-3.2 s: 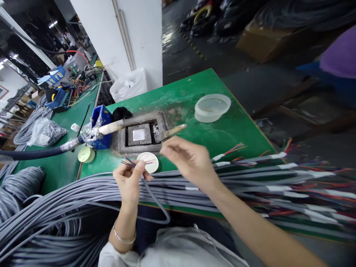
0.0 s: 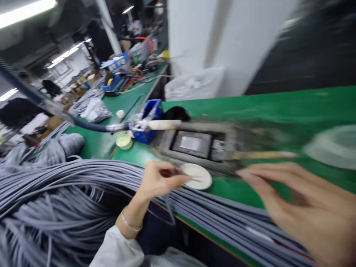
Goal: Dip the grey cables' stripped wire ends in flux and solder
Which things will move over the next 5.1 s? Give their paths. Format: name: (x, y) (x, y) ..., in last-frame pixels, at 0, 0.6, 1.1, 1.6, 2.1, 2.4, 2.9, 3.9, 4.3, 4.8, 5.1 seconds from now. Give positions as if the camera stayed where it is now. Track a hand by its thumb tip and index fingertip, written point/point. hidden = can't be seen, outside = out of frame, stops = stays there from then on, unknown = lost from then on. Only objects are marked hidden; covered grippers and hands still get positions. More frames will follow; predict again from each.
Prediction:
grey cable with stripped coloured wires: (168, 202) (199, 200) (208, 202) (208, 202) (208, 203) (207, 206) (206, 207) (210, 207) (213, 208) (211, 203) (199, 197)
left hand: (199, 181)/(183, 187) (212, 172)/(204, 176) (219, 172)/(208, 178) (218, 176)/(211, 180) (220, 175)/(204, 181) (221, 178)/(204, 185) (221, 176)/(200, 183) (221, 177)/(210, 185) (225, 178)/(216, 183) (215, 171)/(209, 177) (211, 165)/(202, 172)
right hand: (241, 174)/(234, 174) (218, 171)/(213, 176) (253, 164)/(249, 171) (241, 171)/(239, 179) (243, 170)/(241, 174) (242, 173)/(238, 180) (244, 177)/(236, 180) (244, 167)/(237, 174) (234, 171)/(229, 178) (232, 171)/(224, 175) (242, 168)/(239, 176)

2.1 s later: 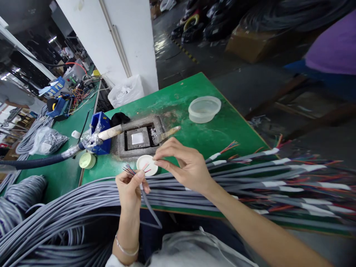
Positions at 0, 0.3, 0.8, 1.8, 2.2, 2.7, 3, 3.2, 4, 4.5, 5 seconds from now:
grey cable with stripped coloured wires: (146, 199) (146, 201) (145, 203) (150, 200) (153, 199) (150, 196) (145, 194) (137, 190) (139, 195) (136, 189) (135, 174)
left hand: (144, 171)/(143, 178) (146, 172)/(144, 181) (145, 171)/(142, 181) (149, 170)/(147, 179) (152, 169)/(150, 175) (145, 167)/(145, 172) (142, 163)/(141, 170) (145, 161)/(140, 169) (143, 163)/(142, 168) (143, 157)/(139, 164) (136, 138)/(135, 141)
right hand: (154, 160)/(154, 164) (155, 162)/(154, 169) (154, 166)/(153, 170) (155, 156)/(156, 163) (152, 161)/(153, 168) (151, 162)/(150, 167) (156, 157)/(157, 164) (160, 152)/(161, 158) (159, 154)/(160, 160) (165, 149)/(165, 155) (170, 143)/(171, 149)

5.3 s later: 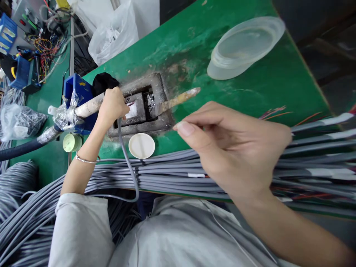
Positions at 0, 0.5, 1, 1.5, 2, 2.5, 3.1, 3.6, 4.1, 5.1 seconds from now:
grey cable with stripped coloured wires: (125, 152) (125, 152) (122, 159) (134, 170) (140, 171) (141, 179) (148, 205) (155, 207) (161, 217) (175, 195)
left hand: (123, 111)/(124, 109) (131, 109)/(128, 106) (132, 115)/(123, 121) (137, 144)/(131, 147) (148, 157)/(138, 152) (143, 172)/(134, 177) (142, 238)/(144, 238) (152, 260)/(155, 253) (146, 250)/(151, 241) (184, 215)/(191, 210)
right hand: (177, 124)/(181, 138) (180, 125)/(181, 137) (175, 125)/(177, 135) (158, 135)/(157, 141) (155, 145)/(146, 143) (152, 147)/(144, 146) (154, 211)/(150, 214) (158, 241)/(159, 254) (154, 234)/(162, 247) (230, 216)/(224, 219)

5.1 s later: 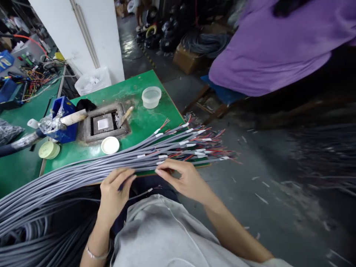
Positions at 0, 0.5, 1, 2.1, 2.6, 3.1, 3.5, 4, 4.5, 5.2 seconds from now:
grey cable with stripped coloured wires: hidden (156, 156) (135, 193) (110, 200) (113, 178) (115, 174) (117, 173) (115, 175) (111, 184) (110, 181)
left hand: (135, 176)/(138, 171) (134, 167)/(136, 167) (125, 173)/(126, 160) (102, 161)/(107, 165) (106, 150)/(106, 149) (109, 153)/(110, 157) (112, 152)/(111, 155) (107, 151)/(110, 156) (112, 155)/(117, 159) (106, 148)/(107, 156)
right hand: (156, 169)/(155, 174) (159, 159)/(153, 157) (128, 183)/(137, 193) (104, 156)/(105, 153) (108, 144)/(109, 151) (112, 144)/(112, 150) (111, 142)/(112, 149) (109, 141)/(109, 148) (107, 143)/(106, 148) (109, 142)/(110, 148)

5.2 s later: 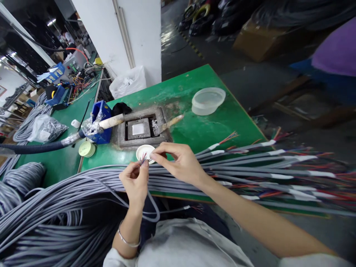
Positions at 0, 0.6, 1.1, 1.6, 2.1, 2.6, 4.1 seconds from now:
grey cable with stripped coloured wires: (151, 200) (141, 201) (137, 200) (134, 190) (131, 176) (141, 160) (147, 178)
left hand: (147, 159)/(147, 168) (146, 160)/(139, 174) (141, 155)/(137, 166) (143, 152)/(142, 158) (136, 136)/(133, 141) (136, 128)/(135, 131) (152, 139)/(150, 145)
right hand: (152, 154)/(152, 161) (150, 159)/(149, 163) (157, 143)/(158, 151) (162, 140)/(162, 149) (166, 138)/(167, 146) (171, 134)/(171, 142) (157, 142)/(157, 143)

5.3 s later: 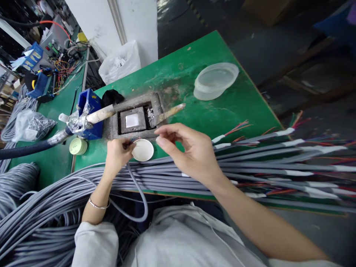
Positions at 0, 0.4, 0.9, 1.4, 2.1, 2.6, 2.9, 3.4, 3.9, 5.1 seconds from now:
grey cable with stripped coloured wires: (137, 185) (139, 158) (139, 158) (137, 174) (141, 187) (140, 188) (133, 195) (136, 193) (140, 192) (145, 179)
left hand: (134, 143)/(133, 148) (130, 121)/(130, 125) (130, 122)/(130, 126) (135, 130)/(131, 141) (147, 144)/(144, 154) (145, 144)/(140, 159) (145, 149)/(137, 162) (142, 151)/(138, 161) (141, 152)/(138, 158) (133, 148)/(131, 157)
right hand: (156, 139)/(154, 137) (164, 135)/(161, 135) (166, 133)/(164, 134) (164, 133)/(160, 134) (159, 138)/(152, 136) (154, 148)/(154, 147) (156, 150)/(149, 157) (146, 155)/(141, 155) (155, 142)/(153, 148) (161, 136)/(159, 144)

